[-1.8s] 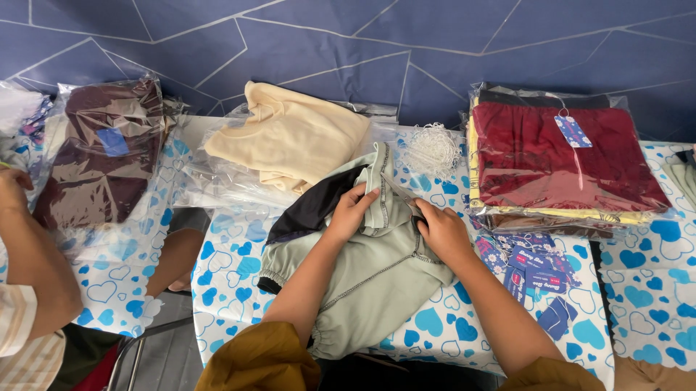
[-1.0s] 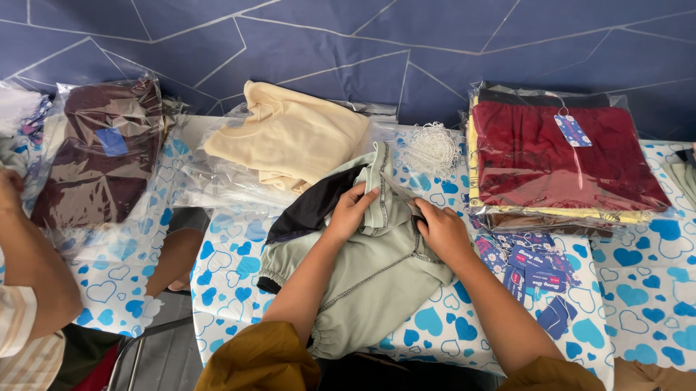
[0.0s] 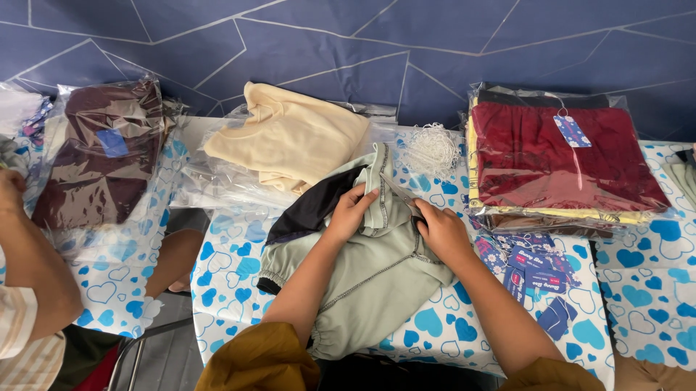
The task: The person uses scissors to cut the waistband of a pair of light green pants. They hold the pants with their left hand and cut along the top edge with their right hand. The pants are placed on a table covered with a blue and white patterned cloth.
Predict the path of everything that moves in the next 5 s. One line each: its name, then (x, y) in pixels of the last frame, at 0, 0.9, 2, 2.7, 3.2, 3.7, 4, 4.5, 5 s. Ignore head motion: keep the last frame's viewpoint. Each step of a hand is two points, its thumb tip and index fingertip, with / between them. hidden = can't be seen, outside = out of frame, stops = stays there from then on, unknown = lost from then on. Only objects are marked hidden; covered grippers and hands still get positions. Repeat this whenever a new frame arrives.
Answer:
left hand: (378, 190)/(383, 185) (388, 200)/(392, 199) (369, 183)/(377, 182) (369, 184)/(377, 184) (369, 183)/(377, 182) (367, 180)/(375, 178) (362, 176)/(370, 173) stops

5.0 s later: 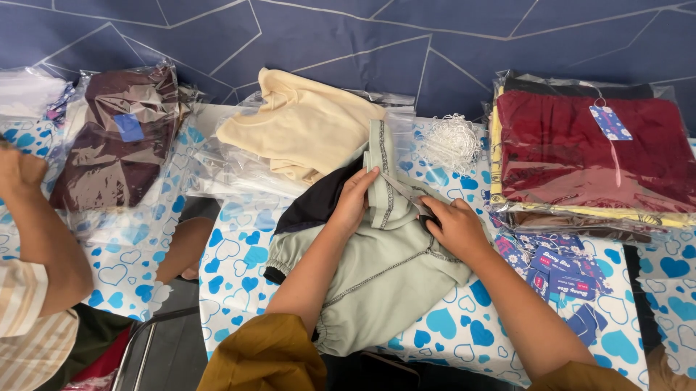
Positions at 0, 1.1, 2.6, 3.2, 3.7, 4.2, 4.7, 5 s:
black-handled scissors: (416, 203) (431, 213) (463, 191) (437, 204) (431, 205) stops
left hand: (380, 167)/(387, 164) (389, 178)/(406, 171) (354, 164)/(361, 158) (370, 165)/(373, 158) (376, 175)/(384, 170) (377, 176)/(387, 173) (375, 175)/(385, 190) (370, 175)/(380, 192)
right hand: (428, 221)/(422, 199) (418, 221)/(433, 193) (450, 202)/(463, 177) (429, 214)/(442, 191) (430, 218)/(434, 189) (426, 220)/(432, 185) (423, 220)/(431, 185) (429, 222)/(427, 186)

